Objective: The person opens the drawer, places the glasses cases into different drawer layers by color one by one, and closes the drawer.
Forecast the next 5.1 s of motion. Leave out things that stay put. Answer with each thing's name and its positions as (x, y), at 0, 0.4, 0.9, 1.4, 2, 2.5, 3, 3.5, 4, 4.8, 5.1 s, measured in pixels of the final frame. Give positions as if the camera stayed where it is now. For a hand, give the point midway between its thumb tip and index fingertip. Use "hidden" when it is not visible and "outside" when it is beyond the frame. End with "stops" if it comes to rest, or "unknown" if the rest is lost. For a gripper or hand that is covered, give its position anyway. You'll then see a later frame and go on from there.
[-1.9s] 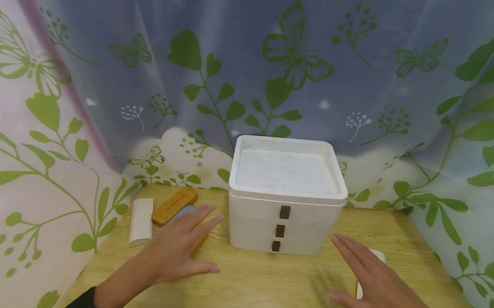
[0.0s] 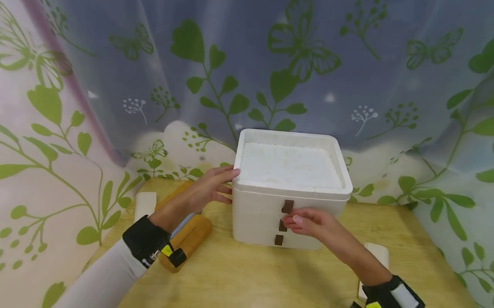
white plastic drawer with brown pull tab: (289, 204) (289, 204) (290, 205) (290, 210) (290, 219) (292, 229) (293, 243) (295, 250) stops
right hand: (289, 214) (288, 213) (289, 214) (293, 222) (293, 232) (296, 248) (298, 269) (298, 276) (300, 277) (358, 260) (364, 252)

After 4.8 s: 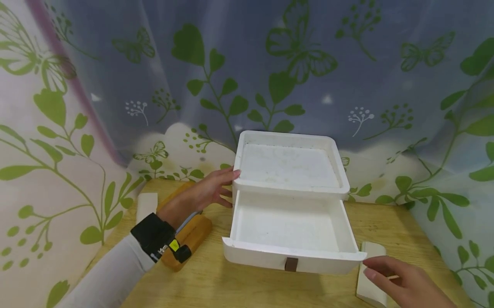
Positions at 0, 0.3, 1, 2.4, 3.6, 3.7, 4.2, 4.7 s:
cream white glasses case: (373, 274) (373, 274) (373, 274) (374, 277) (383, 255) (388, 251) (404, 227) (393, 205)
right hand: (356, 258) (362, 250) (362, 259) (351, 254) (373, 244) (378, 240) (394, 216) (381, 200)

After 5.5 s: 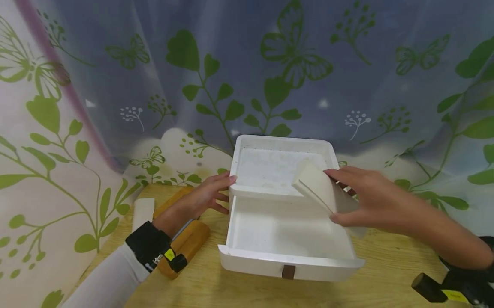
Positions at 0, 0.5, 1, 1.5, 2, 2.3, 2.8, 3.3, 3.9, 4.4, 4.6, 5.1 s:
cream white glasses case: (329, 198) (299, 214) (290, 229) (287, 234) (286, 227) (284, 223) stops
right hand: (322, 193) (292, 209) (284, 225) (287, 230) (284, 222) (281, 216) (279, 214) (279, 216) (283, 215) (297, 236) (301, 251) (299, 273)

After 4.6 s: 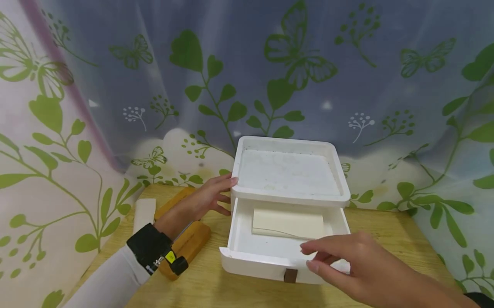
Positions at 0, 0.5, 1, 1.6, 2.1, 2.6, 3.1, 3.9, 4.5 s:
white plastic drawer with brown pull tab: (292, 261) (292, 261) (292, 261) (292, 261) (292, 260) (292, 256) (293, 248) (290, 230) (290, 226)
right hand: (303, 254) (301, 276) (296, 287) (288, 293) (286, 283) (287, 279) (288, 267) (283, 245) (283, 242)

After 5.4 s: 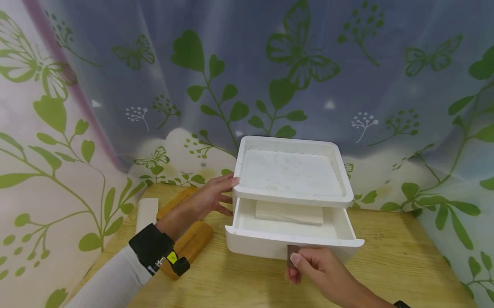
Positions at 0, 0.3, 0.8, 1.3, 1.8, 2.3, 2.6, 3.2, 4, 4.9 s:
white plastic drawer with brown pull tab: (293, 240) (294, 249) (295, 258) (294, 261) stops
left hand: (241, 175) (241, 175) (241, 175) (241, 176) (241, 175) (242, 176) (242, 176) (237, 178) (180, 187) (160, 220)
right hand: (290, 261) (291, 272) (293, 285) (291, 288) (321, 274) (348, 187) (341, 182) stops

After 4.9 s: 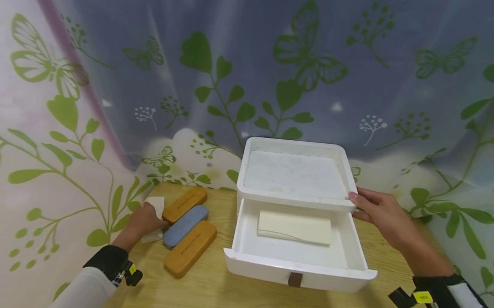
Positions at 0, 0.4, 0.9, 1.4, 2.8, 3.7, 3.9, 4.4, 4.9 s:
cream white glasses case: (153, 219) (154, 219) (148, 214) (156, 199) (230, 177) (292, 204) (296, 220) (299, 240) (299, 248)
left hand: (166, 219) (162, 221) (158, 217) (166, 200) (228, 173) (282, 202) (287, 215) (285, 240) (284, 244)

